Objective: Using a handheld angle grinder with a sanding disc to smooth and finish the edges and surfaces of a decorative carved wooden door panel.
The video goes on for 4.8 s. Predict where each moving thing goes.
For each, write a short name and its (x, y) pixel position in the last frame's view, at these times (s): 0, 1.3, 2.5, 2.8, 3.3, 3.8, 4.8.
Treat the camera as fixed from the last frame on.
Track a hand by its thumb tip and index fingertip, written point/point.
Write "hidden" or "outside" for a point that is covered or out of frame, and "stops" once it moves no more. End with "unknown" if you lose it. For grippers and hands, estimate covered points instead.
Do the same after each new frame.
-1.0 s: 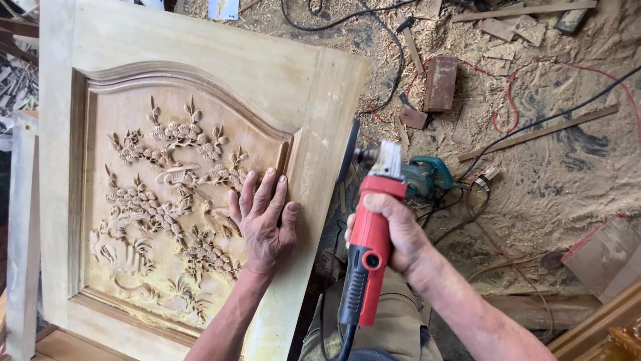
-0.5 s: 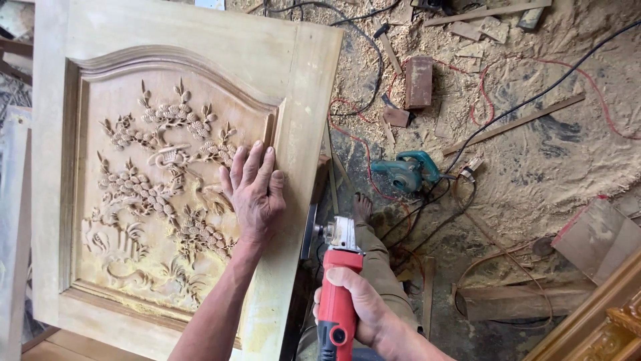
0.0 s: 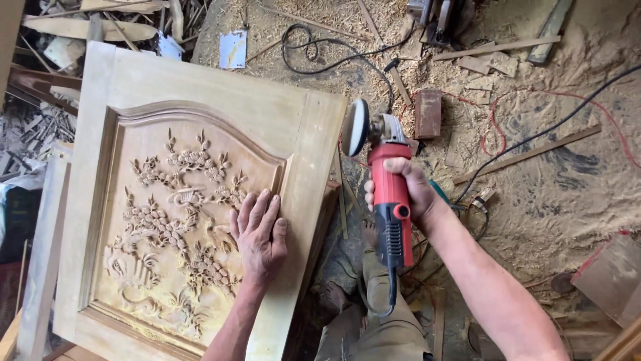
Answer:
red angle grinder with sanding disc: (388, 180) outside outside (370, 270) (424, 103) (393, 207) outside
left hand: (284, 220)/(279, 198) (270, 266)/(269, 241) (250, 312)/(252, 286) (250, 310)/(253, 289) (251, 312)/(253, 293) (252, 313)/(253, 293) outside
right hand: (382, 165)/(368, 175) outside outside (368, 287)/(379, 265) (410, 125)/(413, 107) (388, 230)/(401, 205) outside

